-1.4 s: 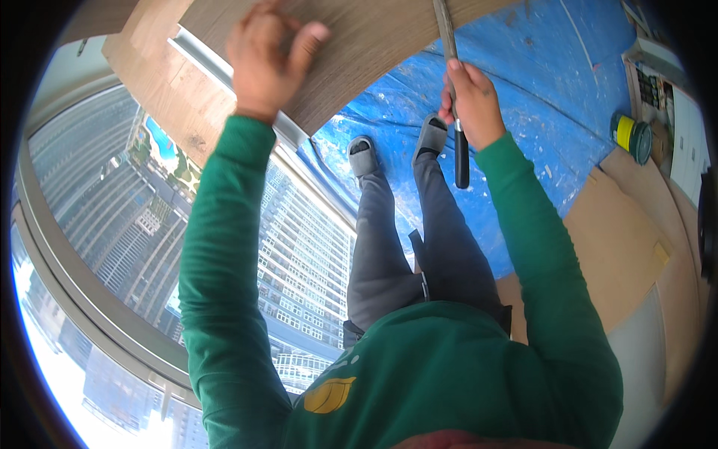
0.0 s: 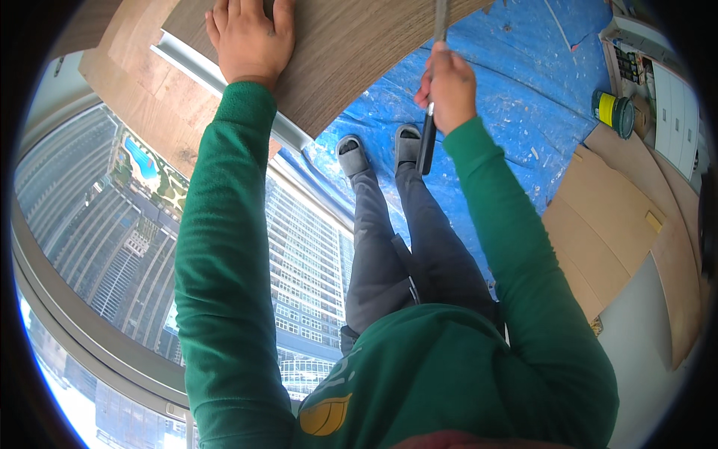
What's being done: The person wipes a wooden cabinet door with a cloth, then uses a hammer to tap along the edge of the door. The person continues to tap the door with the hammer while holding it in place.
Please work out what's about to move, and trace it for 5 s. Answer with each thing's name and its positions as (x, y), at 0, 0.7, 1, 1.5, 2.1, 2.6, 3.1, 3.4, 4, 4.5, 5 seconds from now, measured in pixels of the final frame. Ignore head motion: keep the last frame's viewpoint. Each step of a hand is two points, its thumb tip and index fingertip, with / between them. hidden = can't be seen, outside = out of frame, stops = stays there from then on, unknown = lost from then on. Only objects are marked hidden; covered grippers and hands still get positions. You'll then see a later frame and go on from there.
metal file with black handle: (434, 81) (358, 144) (397, 100) (492, 69) (524, 189) (553, 174) (558, 159) (561, 142) (569, 138) (575, 148) (584, 153)
left hand: outside outside outside outside (378, 86)/(380, 37) (531, 31)/(548, 14) outside (356, 159)/(316, 167) (394, 32)/(391, 33) (324, 104)/(328, 89) outside/(480, 3)
right hand: (435, 49)/(423, 71) (357, 132)/(362, 151) (387, 85)/(381, 109) (503, 36)/(489, 52) (514, 174)/(517, 180) (544, 162)/(546, 168) (548, 146)/(551, 151) (549, 128)/(552, 133) (556, 124)/(560, 129) (562, 134)/(568, 139) (572, 140)/(577, 146)

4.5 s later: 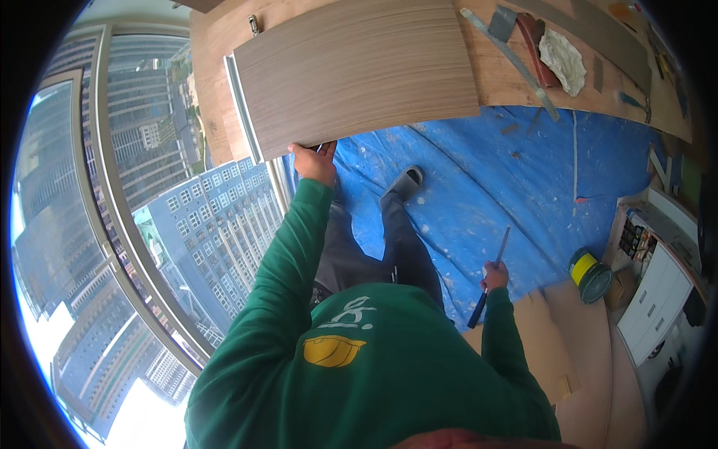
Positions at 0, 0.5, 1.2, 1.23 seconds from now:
metal file with black handle: (491, 277) (496, 285) (479, 301) (480, 300)
left hand: (290, 145)/(306, 136) (437, 111)/(450, 121) (443, 118)/(472, 99) (443, 119)/(471, 100)
right hand: (486, 260)/(489, 266) (491, 269)/(493, 276) (475, 285)/(478, 292) (477, 283)/(480, 290)

